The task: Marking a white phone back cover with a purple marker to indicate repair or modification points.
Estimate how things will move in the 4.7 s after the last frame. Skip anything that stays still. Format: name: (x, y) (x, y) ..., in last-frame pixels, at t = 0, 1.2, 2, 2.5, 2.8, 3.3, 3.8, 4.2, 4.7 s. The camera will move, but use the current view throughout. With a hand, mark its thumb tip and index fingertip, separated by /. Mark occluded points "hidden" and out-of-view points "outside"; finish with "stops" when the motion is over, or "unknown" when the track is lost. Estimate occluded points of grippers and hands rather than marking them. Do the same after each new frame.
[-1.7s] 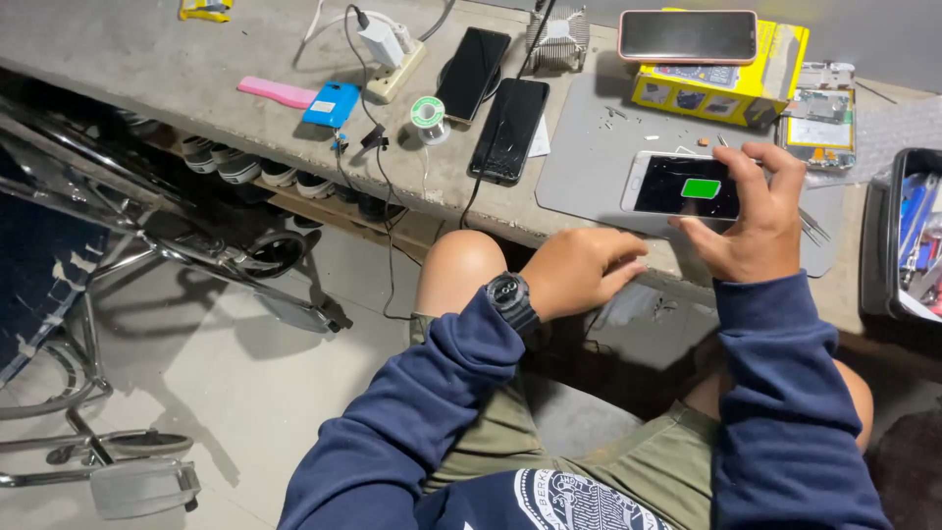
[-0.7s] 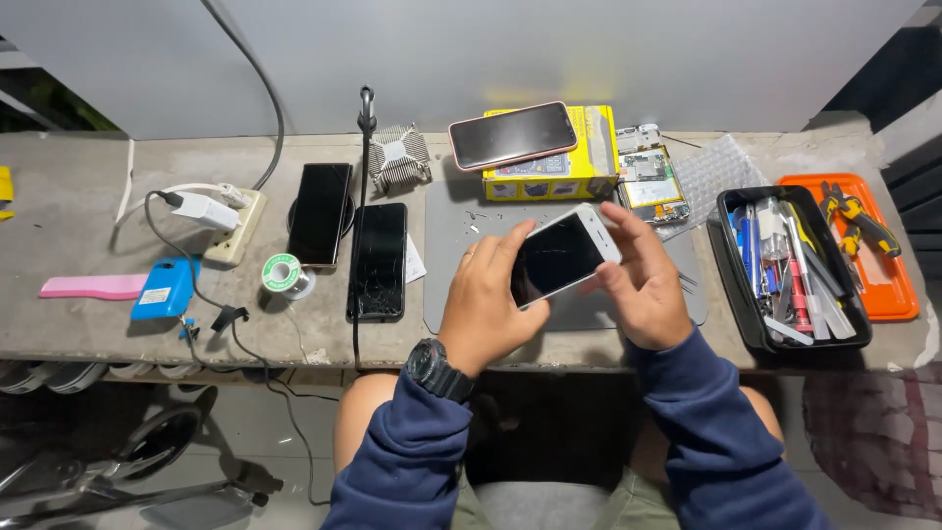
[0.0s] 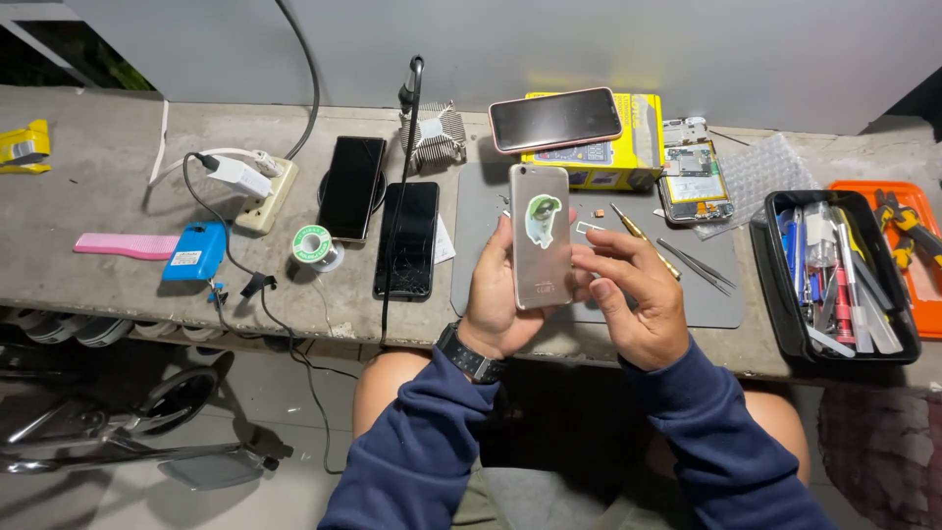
white phone with sticker on back: (540, 236) (580, 273) (537, 285) (539, 281) (540, 275) (537, 278) (548, 285) (541, 284) (540, 281)
metal tweezers: (696, 266) (696, 266) (681, 256) (668, 242) (651, 243) (609, 272) (622, 272) stops
left hand: (505, 216)/(576, 213) (586, 302)/(565, 221) (561, 313)/(555, 236) (570, 306)/(548, 230) (580, 296)/(543, 222) (577, 304)/(542, 227) (583, 317)/(555, 234) (571, 315)/(561, 237) (573, 315)/(560, 238)
right hand: (597, 276)/(580, 255) (615, 258)/(614, 234) (693, 273)/(694, 255) (681, 240)/(669, 236) (629, 263)/(634, 230) (631, 285)/(627, 273) (870, 274)/(858, 262) (860, 305)/(851, 308) (888, 298)/(869, 288)

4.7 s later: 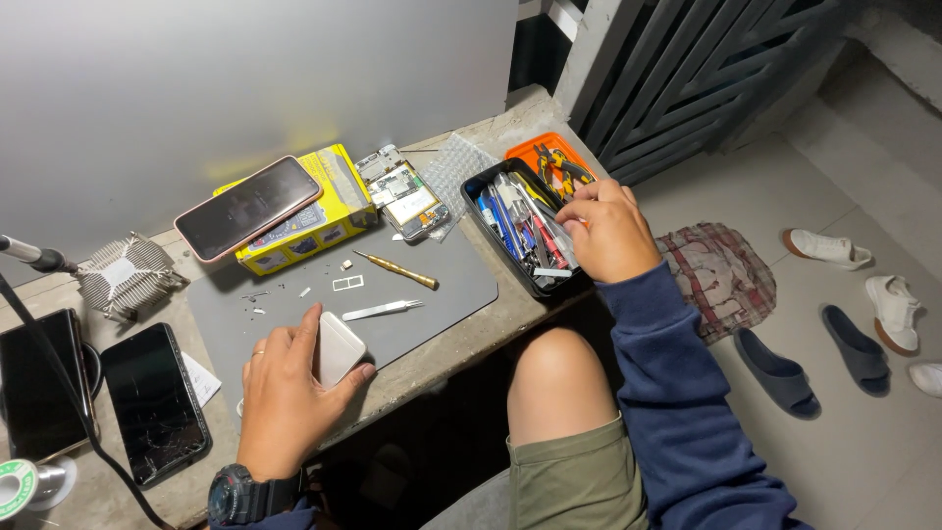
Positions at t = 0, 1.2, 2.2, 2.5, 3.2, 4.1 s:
right hand: (572, 222)/(559, 221) (580, 241)/(558, 242) (546, 210)/(548, 212) (542, 210)/(541, 211) (538, 205)/(560, 200) (547, 208)/(564, 201)

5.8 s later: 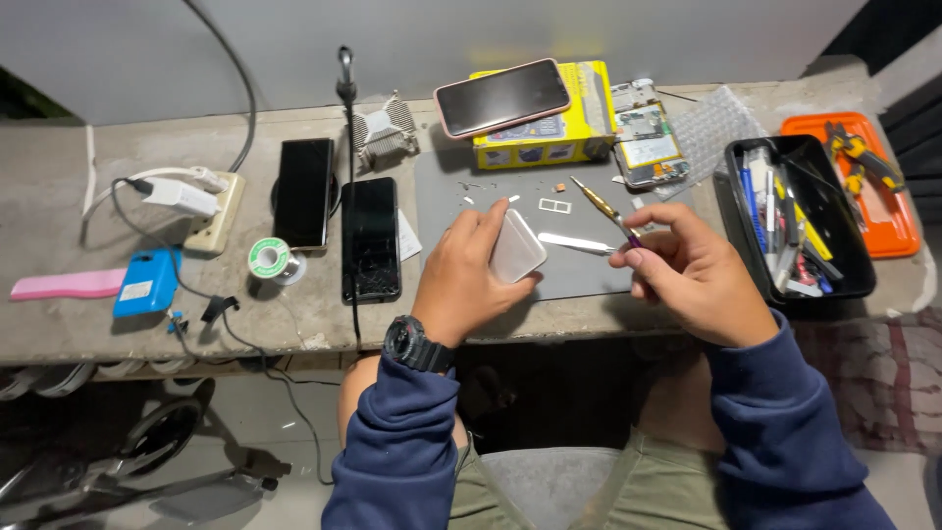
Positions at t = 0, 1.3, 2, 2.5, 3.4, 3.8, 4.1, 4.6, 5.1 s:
white phone with sticker on back: (497, 253) (513, 265) (513, 266) (518, 262) (518, 268) stops
purple pen-shaped craft knife: (633, 240) (635, 261) (634, 269) (636, 270) (629, 277) (626, 280) (629, 278) stops
left hand: (534, 281)/(505, 199) (557, 286)/(514, 217) (555, 286)/(510, 216) (555, 283)/(508, 213) (557, 284)/(507, 226) (556, 281)/(507, 226) (557, 282)/(508, 228) (549, 283)/(494, 222) (556, 281)/(505, 231)
right hand: (630, 257)/(626, 226) (581, 260)/(591, 250) (576, 270)/(587, 259) (577, 268)/(587, 259) (569, 267)/(581, 261) (568, 267)/(583, 262) (567, 268)/(585, 264) (570, 264)/(577, 259) (571, 264)/(582, 256)

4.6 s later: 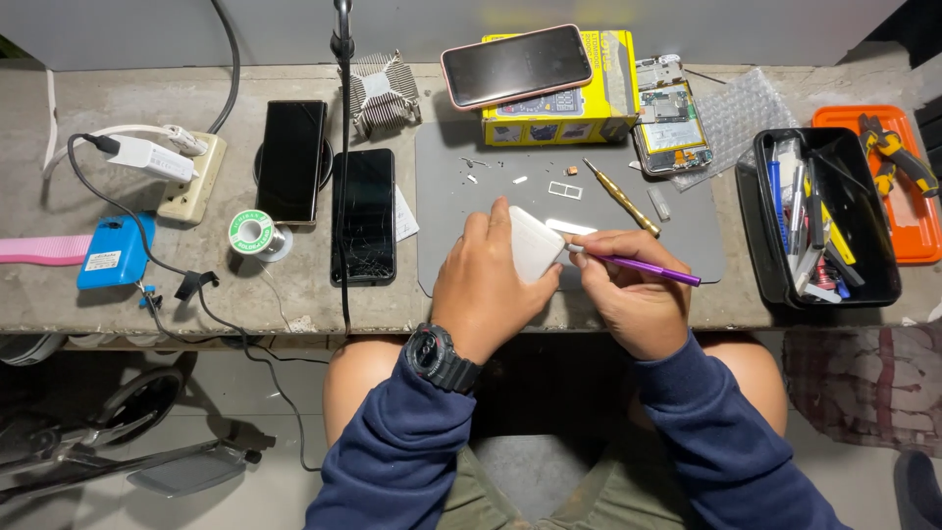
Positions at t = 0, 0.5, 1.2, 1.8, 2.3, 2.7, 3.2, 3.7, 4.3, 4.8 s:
white phone with sticker on back: (523, 252) (524, 255) (529, 253) (529, 251) (528, 251) (530, 244) (552, 259) (557, 256) (554, 261) (551, 263)
purple pen-shaped craft knife: (633, 264) (641, 266) (643, 269) (646, 268) (635, 271) (649, 256) (690, 264) (685, 248) (674, 244) (641, 264)
left hand: (552, 270)/(497, 201) (560, 269)/(508, 212) (566, 267)/(510, 208) (555, 268)/(505, 201) (548, 269)/(500, 202) (550, 265)/(507, 191) (583, 277)/(558, 197) (570, 276)/(565, 192) (555, 282)/(565, 199) (541, 281)/(554, 198)
right hand: (575, 252)/(584, 247) (577, 251)/(589, 244) (581, 255)/(596, 249) (582, 253)/(595, 248) (581, 250)/(588, 249) (592, 246)/(599, 243) (624, 264)/(641, 249) (619, 260)/(631, 247) (613, 262)/(622, 250) (597, 262)/(598, 252)

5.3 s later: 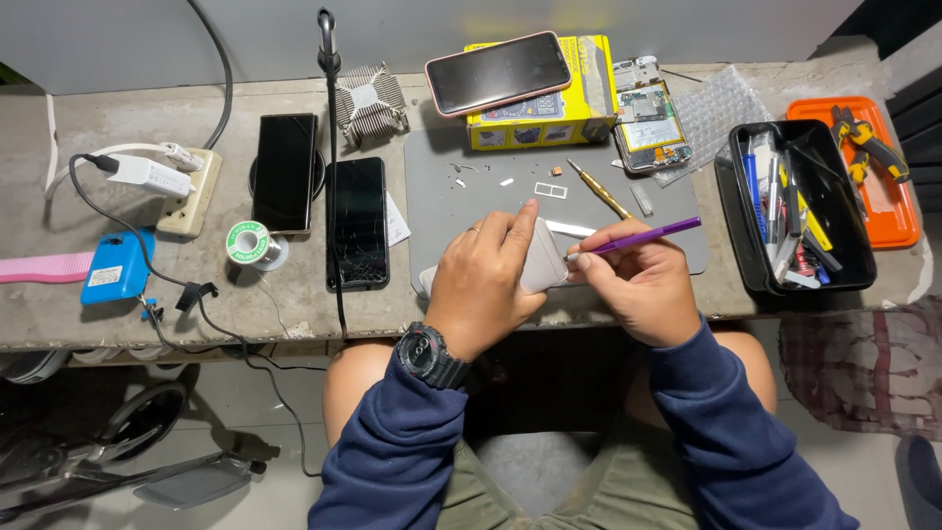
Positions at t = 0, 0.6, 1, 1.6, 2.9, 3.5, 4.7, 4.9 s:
white phone with sticker on back: (530, 262) (532, 262) (532, 259) (530, 256) (527, 247) (535, 286) (536, 303) (538, 301)
purple pen-shaped craft knife: (634, 240) (645, 236) (653, 247) (642, 267) (645, 262) (660, 243) (657, 250) (654, 258)
left hand: (528, 283)/(533, 201) (546, 291)/(536, 199) (549, 287)/(534, 196) (542, 281)/(522, 199) (559, 265)/(521, 184) (566, 263)/(541, 214) (566, 255)/(575, 240) (569, 253)/(578, 237)
right hand: (578, 256)/(580, 245) (585, 254)/(591, 244) (588, 259)/(596, 247) (585, 259)/(591, 252) (585, 247)/(599, 241) (603, 228)/(613, 226) (601, 237)/(611, 231) (593, 241)/(608, 235)

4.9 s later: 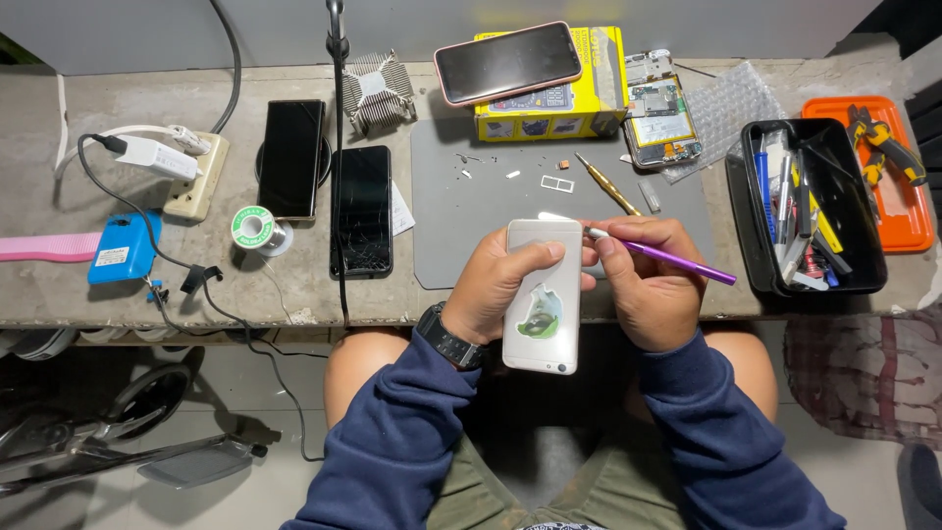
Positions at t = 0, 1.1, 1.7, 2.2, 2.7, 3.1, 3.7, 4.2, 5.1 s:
white phone with sticker on back: (542, 296) (544, 293) (543, 296) (544, 307) (544, 310) (547, 309) (549, 306) (544, 301) (544, 315)
purple pen-shaped craft knife: (661, 256) (657, 262) (659, 267) (662, 275) (662, 276) (665, 279) (666, 279) (661, 284) (662, 273)
left hand: (575, 248)/(584, 232) (587, 252)/(587, 239) (594, 260)/(588, 247) (582, 257)/(576, 248) (575, 260)/(581, 250) (579, 260)/(583, 250) (589, 264)/(581, 251) (599, 264)/(583, 258) (573, 272)/(575, 260)
right hand: (599, 236)/(615, 231) (594, 235)/(612, 235) (594, 241)/(610, 238) (598, 249)/(615, 244) (604, 251)/(623, 244) (607, 253)/(626, 246) (602, 252)/(619, 248) (593, 250)/(605, 249) (602, 252)/(616, 241)

